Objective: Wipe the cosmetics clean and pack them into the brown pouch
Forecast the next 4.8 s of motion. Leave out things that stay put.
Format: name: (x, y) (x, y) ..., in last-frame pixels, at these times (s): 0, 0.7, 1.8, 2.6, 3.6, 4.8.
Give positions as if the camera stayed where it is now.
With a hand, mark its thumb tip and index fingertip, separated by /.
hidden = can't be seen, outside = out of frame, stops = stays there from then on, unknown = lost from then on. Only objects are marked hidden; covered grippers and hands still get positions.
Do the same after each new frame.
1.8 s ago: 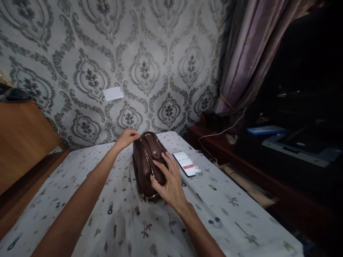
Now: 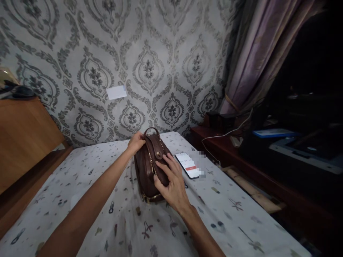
left hand: (147, 135)/(146, 133) (145, 135)/(144, 133) (160, 133)/(156, 131) (162, 138)/(158, 141) (146, 139)/(144, 145) (162, 140)/(160, 142)
right hand: (157, 174)/(155, 162) (157, 174)/(155, 163) (157, 176)/(156, 164) (157, 175)/(157, 164) (156, 175)/(156, 162) (160, 173)/(164, 159)

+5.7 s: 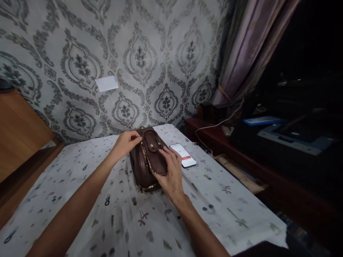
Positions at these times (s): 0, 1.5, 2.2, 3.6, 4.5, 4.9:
left hand: (142, 138)/(140, 141) (159, 140)/(157, 140) (161, 142)/(157, 145) (154, 160)/(156, 156) (144, 147)/(145, 147) (146, 146)/(145, 148)
right hand: (154, 167)/(158, 150) (153, 167)/(160, 148) (156, 171)/(163, 152) (158, 166)/(170, 149) (160, 162)/(170, 148) (160, 162)/(169, 148)

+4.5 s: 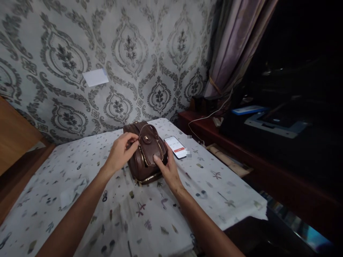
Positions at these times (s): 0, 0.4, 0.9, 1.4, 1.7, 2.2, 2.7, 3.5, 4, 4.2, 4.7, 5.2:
left hand: (138, 141)/(140, 141) (140, 140)/(139, 142) (143, 152)/(140, 156) (157, 142)/(160, 141) (155, 138)/(155, 143) (156, 144)/(154, 152) (161, 154)/(156, 162) (135, 158)/(141, 157) (141, 172)/(146, 172) (150, 170)/(154, 163) (166, 182)/(166, 188) (162, 186)/(164, 191)
right hand: (155, 154)/(164, 141) (155, 155)/(164, 141) (155, 155)/(163, 141) (160, 155)/(164, 141) (157, 155)/(162, 141) (155, 157)/(162, 140) (149, 165)/(165, 140) (148, 165)/(165, 139) (147, 166)/(165, 138) (154, 167)/(162, 138) (156, 163)/(162, 138) (160, 167)/(162, 142)

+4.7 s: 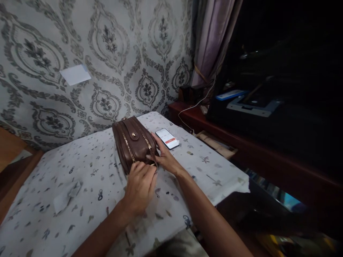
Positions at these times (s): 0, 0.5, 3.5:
left hand: (157, 172)/(157, 178) (154, 177)/(157, 181) (113, 134)/(112, 133)
right hand: (146, 156)/(150, 131) (151, 160)/(151, 135) (140, 121)/(137, 126)

